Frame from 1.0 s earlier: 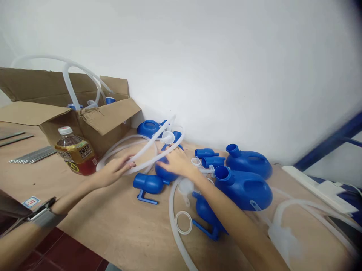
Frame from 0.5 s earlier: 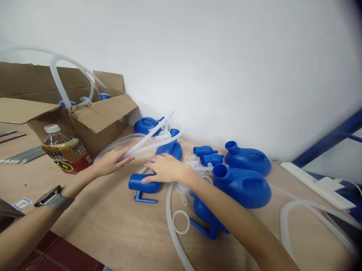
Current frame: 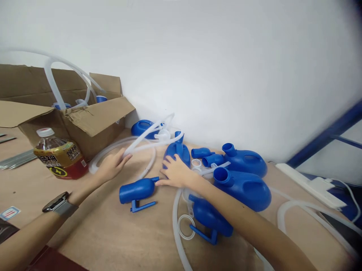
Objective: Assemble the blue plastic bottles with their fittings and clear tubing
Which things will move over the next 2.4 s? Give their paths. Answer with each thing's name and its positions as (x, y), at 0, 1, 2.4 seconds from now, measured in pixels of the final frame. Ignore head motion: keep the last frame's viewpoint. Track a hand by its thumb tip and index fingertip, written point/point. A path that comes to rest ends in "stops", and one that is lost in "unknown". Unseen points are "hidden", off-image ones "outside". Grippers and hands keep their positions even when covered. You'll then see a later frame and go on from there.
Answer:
clear corrugated tube: (131, 151) (133, 158) (133, 161)
blue plastic bottle: (177, 154) (183, 164) (183, 164)
left hand: (130, 155)/(124, 159) (131, 182)/(134, 169) (118, 190)/(122, 180)
right hand: (156, 183)/(163, 171) (166, 151)/(175, 148) (160, 136)/(162, 127)

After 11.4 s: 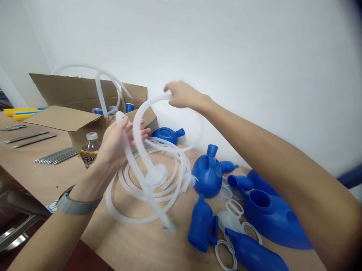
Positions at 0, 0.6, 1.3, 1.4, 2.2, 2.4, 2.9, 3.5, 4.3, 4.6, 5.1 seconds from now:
clear corrugated tube with cap: (141, 135) (151, 206) (141, 187) (139, 185) (145, 189) stops
blue funnel cup with hook: (201, 224) (201, 224) (201, 224) (201, 224) (224, 209) (232, 220) (217, 211) (213, 202) (218, 210) (225, 218) (239, 209)
blue funnel cup with hook: (257, 254) (257, 254) (257, 254) (257, 254) (283, 268) (276, 264) outside outside outside stops
white plastic ring: (226, 255) (226, 255) (226, 255) (226, 255) (226, 255) (226, 255) (226, 255) (226, 255) (253, 219) (242, 215) (268, 213)
left hand: (137, 120)/(135, 119) (119, 171)/(117, 170) (146, 218)/(154, 200) (146, 209)/(151, 196) (225, 227)/(225, 196) (232, 235)/(227, 199) (221, 225)/(212, 199) (215, 211)/(207, 190) (220, 221)/(214, 198) (226, 232)/(224, 203) (247, 223)/(238, 196)
right hand: (168, 103)/(164, 94) (192, 223)/(186, 193) (224, 237)/(205, 200) (258, 261)/(234, 217) outside/(278, 223) outside/(278, 226) outside/(267, 253) outside/(263, 255) (250, 202)/(239, 208) (241, 201)/(227, 197) (262, 217)/(233, 183)

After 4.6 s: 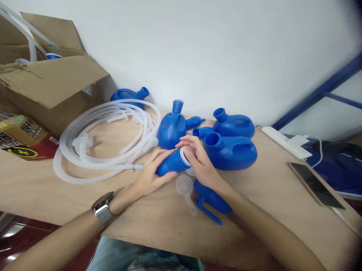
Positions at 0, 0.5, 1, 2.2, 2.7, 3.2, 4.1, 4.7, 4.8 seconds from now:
blue funnel cup with hook: (173, 163) (180, 151) (181, 132) (186, 147) (184, 144) (186, 143) (189, 146) (172, 132) (168, 137)
white plastic ring: (184, 156) (199, 147) (201, 130) (205, 144) (201, 143) (202, 143) (193, 136) (188, 132) (181, 138)
left hand: (176, 173)/(176, 151) (187, 162)/(186, 141) (187, 143)/(190, 121) (188, 158)/(193, 140) (187, 153)/(194, 132) (190, 154)/(194, 133) (194, 159)/(198, 138) (179, 143)/(178, 122) (175, 145)/(173, 129)
right hand: (184, 144)/(176, 145) (190, 151)/(176, 128) (252, 118)/(199, 93) (214, 127)/(182, 111) (204, 121)/(178, 120) (204, 114)/(179, 124) (203, 120)/(177, 122) (207, 124)/(193, 118) (196, 167)/(189, 152)

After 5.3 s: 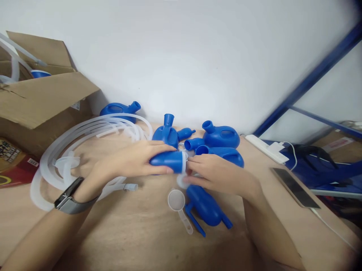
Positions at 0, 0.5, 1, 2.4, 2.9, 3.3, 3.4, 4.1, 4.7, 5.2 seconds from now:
blue funnel cup with hook: (168, 161) (156, 151) (156, 155) (170, 150) (173, 139) (176, 140) (177, 140) (178, 146) (186, 161) (195, 173)
white plastic ring: (184, 162) (170, 151) (171, 156) (189, 136) (197, 131) (204, 129) (205, 129) (207, 131) (216, 164) (230, 172)
clear lid with strap: (176, 200) (176, 200) (174, 199) (192, 134) (200, 129) (206, 127) (207, 127) (209, 128) (218, 162) (233, 171)
left hand: (174, 170)/(176, 153) (162, 160)/(162, 142) (163, 162)/(163, 144) (176, 147)/(175, 133) (176, 153)/(172, 126) (178, 157)/(174, 127) (181, 159)/(175, 128) (188, 169)/(187, 132) (178, 174)/(185, 142) (190, 199)/(200, 159)
right hand: (181, 181)/(187, 177) (182, 207)/(178, 189) (177, 189)/(176, 193) (188, 143)/(182, 120) (196, 135)/(195, 113) (203, 135)/(200, 109) (203, 134)/(200, 110) (203, 143)/(203, 115) (225, 117)/(196, 116) (232, 126)/(199, 120)

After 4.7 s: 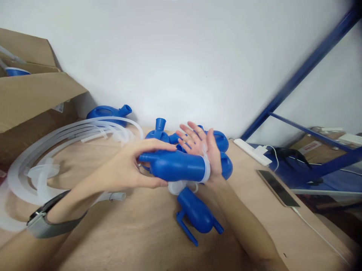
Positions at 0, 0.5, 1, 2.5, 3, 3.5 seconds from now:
blue funnel cup with hook: (176, 166) (185, 180) (182, 174) (184, 175) (183, 178) (175, 162)
white plastic ring: (205, 169) (218, 178) (213, 176) (211, 171) (209, 178) (201, 160)
clear lid with strap: (208, 167) (221, 176) (215, 176) (213, 172) (212, 176) (203, 160)
left hand: (168, 180)/(176, 147) (179, 207)/(190, 165) (185, 185)/(181, 153) (167, 184)/(191, 174) (180, 177)/(180, 165) (161, 169)/(185, 167)
right hand: (214, 123)/(187, 122) (220, 132)/(189, 126) (226, 146)/(195, 124) (192, 132)/(173, 132) (202, 158)/(185, 130) (195, 127)/(180, 126)

